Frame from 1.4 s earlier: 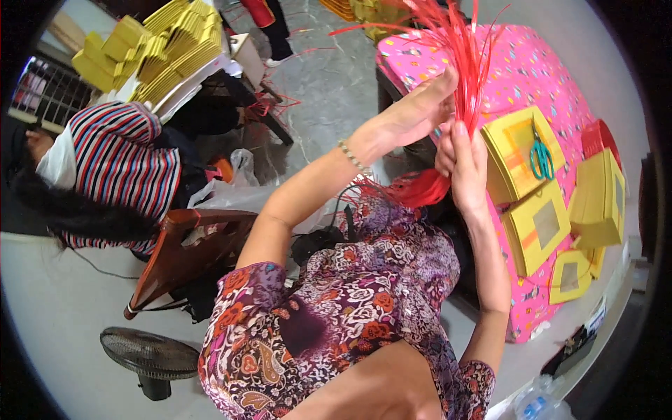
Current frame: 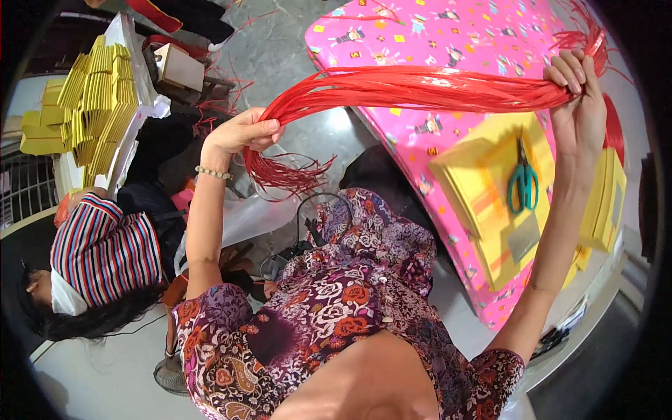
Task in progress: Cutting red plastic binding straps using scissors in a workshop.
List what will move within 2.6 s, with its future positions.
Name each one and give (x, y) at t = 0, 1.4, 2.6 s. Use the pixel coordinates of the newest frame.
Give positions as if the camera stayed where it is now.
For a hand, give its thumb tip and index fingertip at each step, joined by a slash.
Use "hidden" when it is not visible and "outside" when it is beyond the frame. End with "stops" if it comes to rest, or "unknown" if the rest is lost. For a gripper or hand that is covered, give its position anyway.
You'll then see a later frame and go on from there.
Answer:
bundle of red plastic straps: (410, 88) (313, 103) (265, 177)
left hand: (277, 123)/(271, 140) (254, 183)/(256, 203) (245, 190)/(264, 198)
right hand: (589, 61)/(583, 62) (433, 24)/(415, 29) (260, 150)/(263, 150)

